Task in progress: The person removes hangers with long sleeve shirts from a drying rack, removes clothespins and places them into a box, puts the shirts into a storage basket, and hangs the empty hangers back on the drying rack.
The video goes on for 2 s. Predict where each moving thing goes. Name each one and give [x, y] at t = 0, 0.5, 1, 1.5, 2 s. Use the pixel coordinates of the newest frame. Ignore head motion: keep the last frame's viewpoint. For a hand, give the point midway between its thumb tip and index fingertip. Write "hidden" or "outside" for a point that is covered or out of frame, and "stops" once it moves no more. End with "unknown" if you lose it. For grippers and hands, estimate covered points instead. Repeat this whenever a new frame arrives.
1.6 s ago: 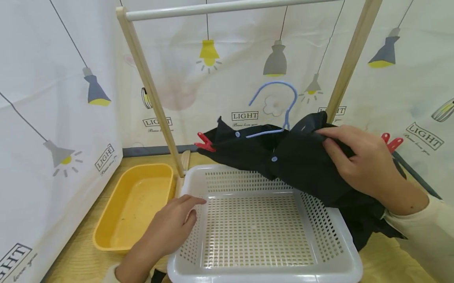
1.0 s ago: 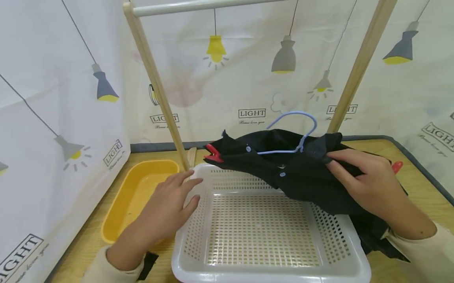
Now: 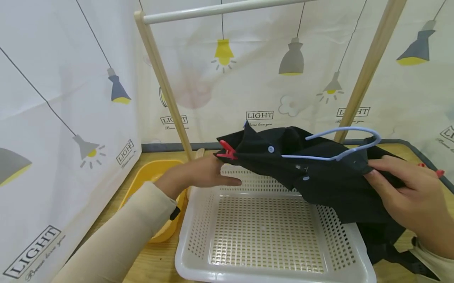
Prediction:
black button-up shirt: [326, 179] [328, 172] [332, 168] [332, 167] [331, 161]
light blue wire hanger: [340, 156] [350, 143] stops
red clothespin: [227, 151] [232, 143] [237, 128] [236, 126] [243, 112]
red clothespin: [436, 172] [448, 176] [445, 176] [435, 176] hidden
left hand: [246, 167] [268, 169] [285, 165] [295, 167] [284, 147]
right hand: [358, 167] [365, 155] [362, 156] [356, 156] [355, 157]

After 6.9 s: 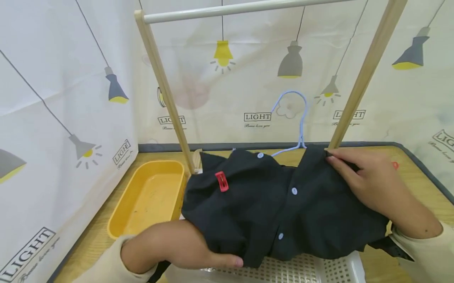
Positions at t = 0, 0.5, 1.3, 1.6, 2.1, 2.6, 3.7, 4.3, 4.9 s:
black button-up shirt: [284, 204] [283, 217] [282, 221] [282, 221] [282, 222] [281, 221] [284, 220] [285, 220] [287, 217]
light blue wire hanger: [301, 142] [292, 161] [290, 170] [286, 173] [282, 175] [281, 176] [278, 180] stops
red clothespin: [222, 182] [223, 189] [222, 205] stops
red clothespin: [395, 165] [371, 183] [360, 188] stops
left hand: [240, 235] [222, 264] [231, 169] [247, 170] [251, 171] [246, 174] [219, 212] [209, 215] [218, 231]
right hand: [323, 157] [313, 173] [310, 181] [307, 183] [304, 185] stops

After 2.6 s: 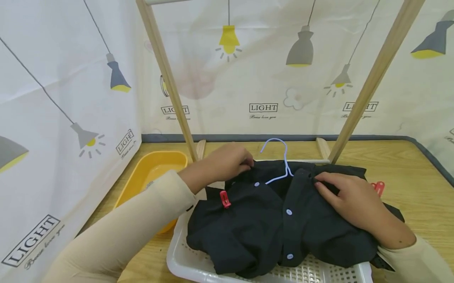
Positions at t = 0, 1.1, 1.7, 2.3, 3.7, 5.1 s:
black button-up shirt: [286, 216] [288, 216] [290, 215] [292, 213] [290, 191] [286, 189]
light blue wire hanger: [287, 170] [284, 175] [284, 174] [284, 172] [287, 151] [277, 161]
red clothespin: [225, 199] [225, 199] [225, 199] [225, 199] [225, 199] [216, 186]
white perforated plastic basket: [284, 274] [284, 274] [284, 274] [284, 274] [287, 245] [282, 242]
left hand: [251, 167] [222, 206] [212, 208] [221, 224] [222, 192] [222, 184]
right hand: [310, 181] [308, 183] [309, 182] [309, 182] [316, 172] [302, 181]

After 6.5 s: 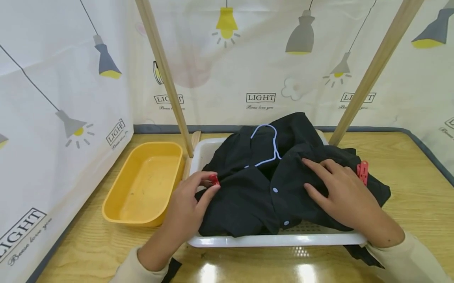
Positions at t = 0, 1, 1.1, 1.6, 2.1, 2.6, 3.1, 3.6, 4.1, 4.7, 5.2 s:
red clothespin: [214, 180] [214, 182] [213, 181] [186, 166] [163, 160] [157, 170] [153, 180] hidden hidden [154, 201] [154, 201]
left hand: [220, 180] [217, 180] [216, 180] [191, 165] [172, 160] [164, 174] [161, 186] [161, 192] [168, 165] [229, 185] [229, 189]

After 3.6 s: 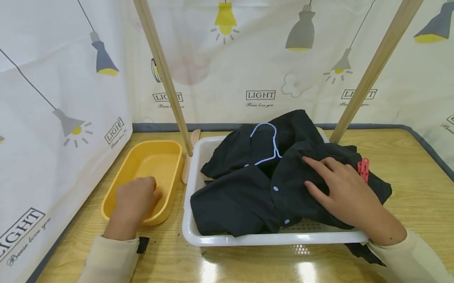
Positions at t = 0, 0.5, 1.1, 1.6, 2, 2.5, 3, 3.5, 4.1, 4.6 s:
left hand: [160, 191] [167, 164] [228, 184] [229, 187] [227, 185] [223, 184] stops
right hand: [301, 171] [302, 171] [302, 171] [302, 171] [302, 171] [303, 170] [314, 167] [343, 151] [351, 159] [353, 159]

